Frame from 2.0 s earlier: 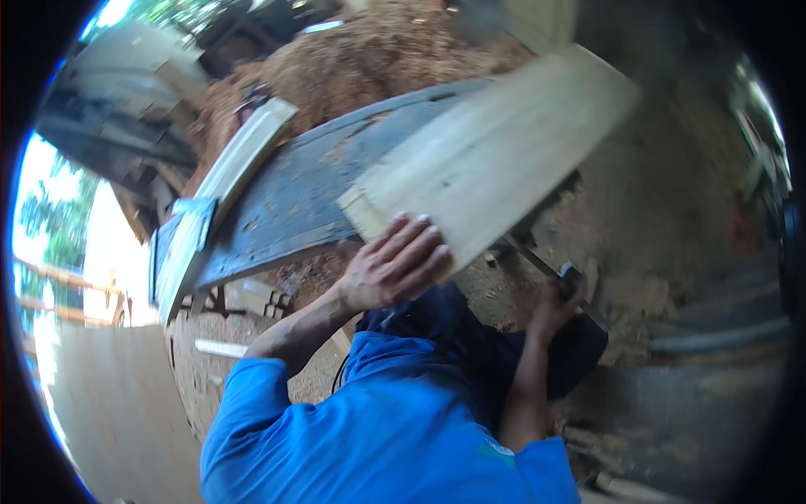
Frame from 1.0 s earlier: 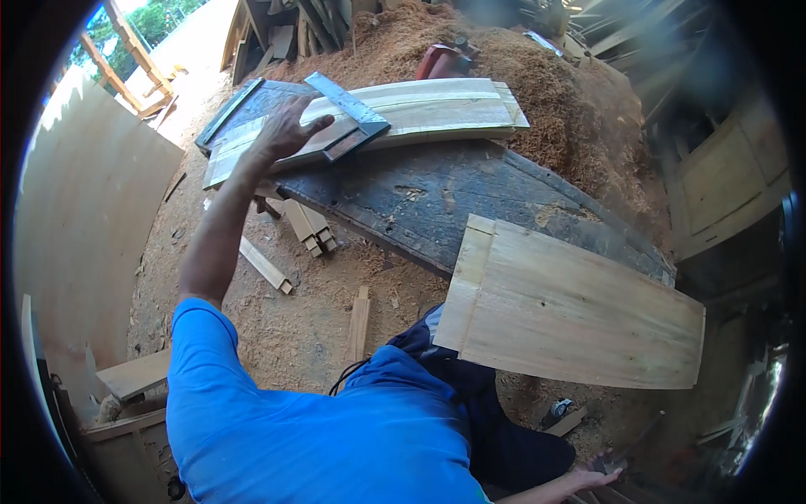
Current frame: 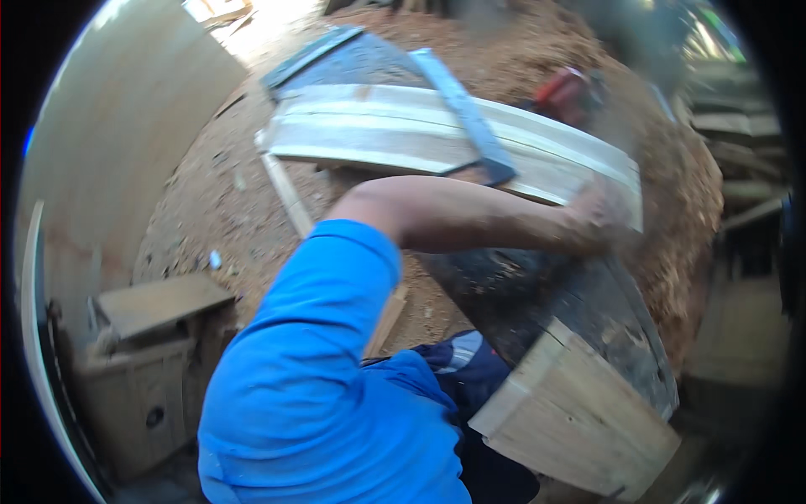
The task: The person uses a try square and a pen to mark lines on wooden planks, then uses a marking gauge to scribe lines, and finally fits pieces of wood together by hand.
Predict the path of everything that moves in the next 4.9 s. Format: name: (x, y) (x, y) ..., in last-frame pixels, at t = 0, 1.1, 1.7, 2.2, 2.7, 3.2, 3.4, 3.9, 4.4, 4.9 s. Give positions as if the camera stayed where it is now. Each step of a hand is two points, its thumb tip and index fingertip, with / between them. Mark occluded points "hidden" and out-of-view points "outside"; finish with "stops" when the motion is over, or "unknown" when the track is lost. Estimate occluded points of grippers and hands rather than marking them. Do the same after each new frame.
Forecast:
wooden plank with pale stripes: (453, 136) (463, 146) (463, 146) (463, 146) (463, 146) (463, 146) (463, 146) (463, 146) (471, 143) (455, 132)
metal try square: (471, 126) (471, 126) (471, 126) (471, 126) (471, 126) (466, 118) (381, 27) (361, 45) stops
wooden marking gauge: hidden hidden hidden outside (634, 478) (639, 461) (637, 471) stops
left hand: (608, 227)/(615, 205) (470, 269)/(472, 269) (390, 262)/(407, 251) (353, 220)/(389, 192) (565, 260)/(602, 198) (423, 160)/(426, 151) (362, 71)/(358, 68) (362, 79)/(348, 61) (329, 171)/(389, 150) (297, 169)/(348, 132)
right hand: outside (631, 472)/(637, 461) (618, 491)/(623, 482) outside (627, 496)/(644, 483) (637, 476)/(646, 470) (635, 478)/(645, 470) (629, 485)/(646, 472) (628, 486)/(648, 469) (630, 484)/(651, 467)

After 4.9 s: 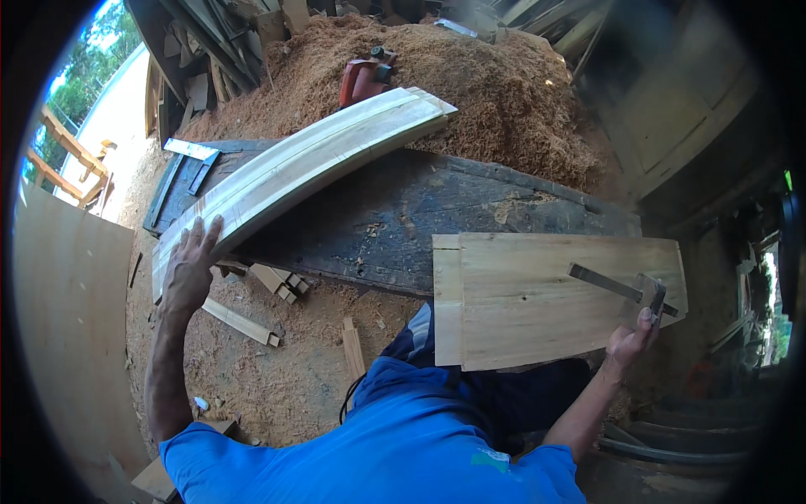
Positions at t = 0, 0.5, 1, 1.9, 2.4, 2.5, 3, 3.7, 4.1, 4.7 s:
wooden plank with pale stripes: (290, 170) (265, 263) (297, 230) (402, 274) (508, 284) (518, 284) (518, 304) (517, 327) (514, 321) (507, 295)
wooden marking gauge: (646, 300) (642, 297) (643, 291) (662, 388) (589, 428) (595, 426) (589, 410) (578, 422) (579, 411) (643, 422)
left hand: (197, 267)/(214, 218) (189, 374)/(192, 337) (246, 302)/(254, 324) (381, 184)/(355, 137) (581, 234)/(578, 206) (590, 235)/(588, 208) (602, 275)/(610, 231) (615, 306)/(611, 246) (615, 301)/(613, 238) (536, 345)/(575, 296)
right hand: (648, 310)/(657, 283) (650, 310)/(653, 282) (649, 304)/(654, 284) (672, 405)/(682, 371) (597, 443)/(607, 405) (599, 439)/(612, 403) (584, 428)/(602, 385) (573, 434)/(594, 390) (564, 438)/(589, 394) (650, 439)/(653, 409)

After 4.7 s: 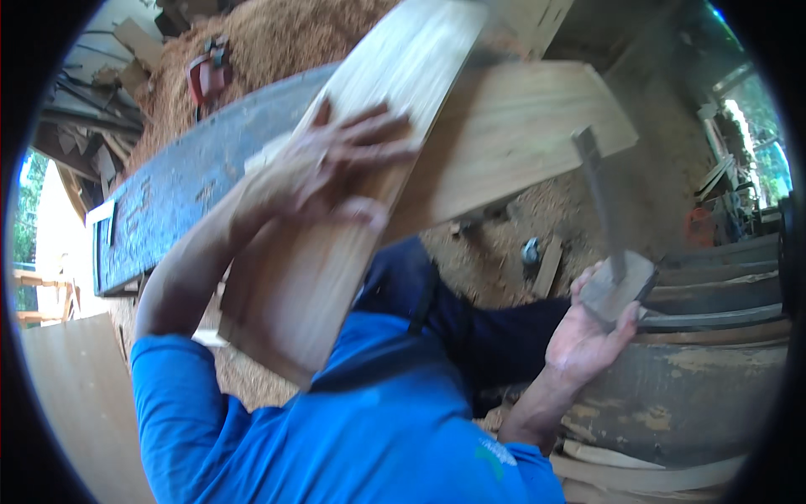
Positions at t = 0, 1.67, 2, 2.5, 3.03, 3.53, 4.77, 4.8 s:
wooden plank with pale stripes: (353, 189) (464, 164) (474, 151) (470, 155) (469, 157) (471, 158) (463, 163) (467, 164)
wooden marking gauge: (617, 285) (614, 169) (622, 148) (613, 157) (617, 146) (642, 204) (473, 252) (476, 253)
left hand: (380, 227)/(410, 148) (501, 175)/(496, 86) (499, 175)/(499, 83) (500, 176)/(498, 83) (503, 174)/(496, 84) (502, 173)/(501, 87) (390, 236)/(442, 178) (393, 236)/(443, 177)
right hand: (638, 308)/(628, 263) (621, 156)/(637, 170) (624, 153)/(638, 167) (619, 159)/(632, 167) (623, 149)/(636, 159) (651, 200)/(652, 213) (481, 248)/(484, 258) (482, 248)/(483, 258)

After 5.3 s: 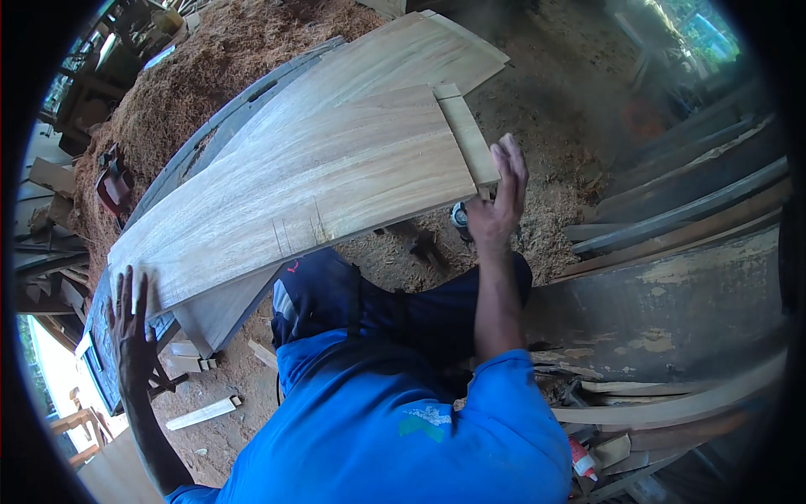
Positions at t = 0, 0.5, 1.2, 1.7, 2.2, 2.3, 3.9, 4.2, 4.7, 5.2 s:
wooden plank with pale stripes: (302, 189) (222, 175) (239, 171) (210, 209) (211, 276) (213, 277) (250, 254) (250, 254) (227, 266) (232, 266)
metal try square: (88, 353) (88, 353) (88, 353) (88, 353) (88, 353) (88, 353) (213, 196) (171, 272) (178, 291) (179, 298)
black pen: hidden hidden hidden hidden hidden hidden hidden (535, 155) (464, 178) (450, 175)
left hand: (140, 330)/(144, 274) (82, 266)/(76, 232) (98, 234)/(89, 197) (99, 233)/(94, 211) (136, 274)/(136, 285) (136, 274)/(137, 285) (141, 159)/(161, 158) (115, 252)/(123, 232) (125, 280)/(120, 268) (133, 291)/(130, 263)
right hand: (466, 173)/(500, 148) (462, 99)/(473, 70) (476, 90)/(470, 71) (492, 104)/(479, 110) (429, 135)/(414, 150) (427, 133)/(412, 148) unknown

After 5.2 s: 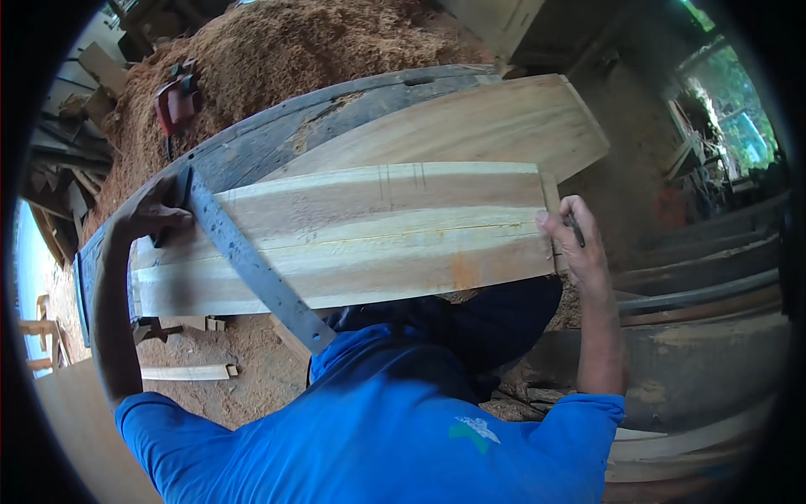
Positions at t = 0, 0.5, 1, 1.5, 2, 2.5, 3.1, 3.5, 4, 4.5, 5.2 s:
wooden plank with pale stripes: (353, 237) (443, 147) (473, 172) (510, 172) stops
metal try square: (239, 248) (235, 197) (251, 280) (528, 178) (556, 175) (554, 173) (546, 168) (541, 166) (532, 168) (530, 157) (533, 162)
black pen: (576, 229) (630, 206) (600, 233) (577, 312) (564, 288) (575, 287) (574, 291) (577, 292) (600, 276) (618, 244) (628, 246)
left hand: (191, 220)/(189, 186) (164, 179)/(149, 143) (200, 225)/(206, 166) (538, 247)/(522, 246) (538, 278)/(576, 201) (523, 256)/(567, 197) (532, 262)/(568, 198) (536, 264)/(570, 199) stops
right hand: (540, 214)/(562, 220) (648, 171)/(628, 165) (613, 197)/(607, 194) (589, 264)/(569, 252) (571, 242)/(555, 239) (582, 235)/(567, 227) (579, 233)/(561, 232) (582, 233)/(559, 231) (614, 253)/(584, 231) (597, 224)/(596, 214) (598, 225)/(597, 221)

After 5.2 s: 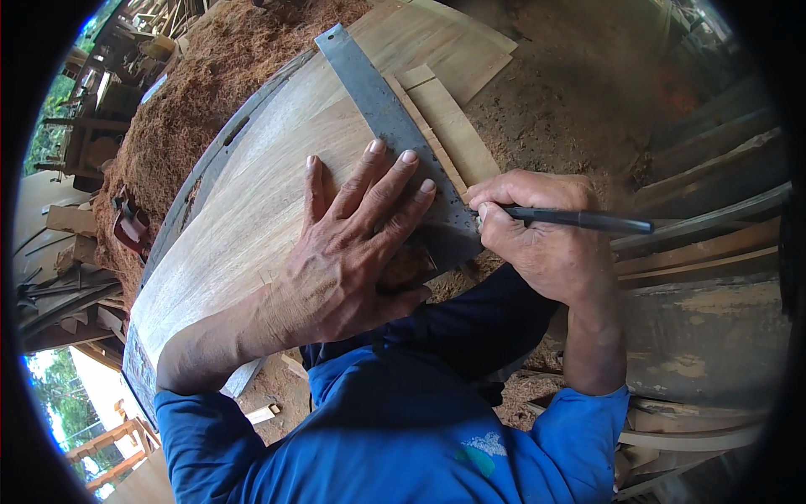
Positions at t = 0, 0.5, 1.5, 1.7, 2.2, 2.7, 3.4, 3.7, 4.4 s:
metal try square: (397, 132) (411, 174) (452, 129) (456, 130) (460, 130) (457, 125) (451, 133) (455, 135) (461, 136)
black pen: (567, 218) (510, 376) (518, 292) (523, 289) (567, 270) (571, 259) (589, 216) (572, 203) (570, 201)
left hand: (406, 296)/(429, 187) (396, 291)/(387, 222) (424, 267)/(441, 180) (424, 266)/(443, 176) (424, 264)/(445, 175) (420, 267)/(438, 180) (417, 277)/(432, 188) (419, 273)/(433, 185) (426, 274)/(438, 184)
right hand: (484, 205)/(484, 198) (453, 326)/(459, 263) (512, 271)/(491, 234) (512, 271)/(493, 234) (538, 249)/(526, 191) (525, 225)/(518, 175) (530, 205)/(519, 183) (516, 209)/(502, 197) (498, 208)/(496, 192)

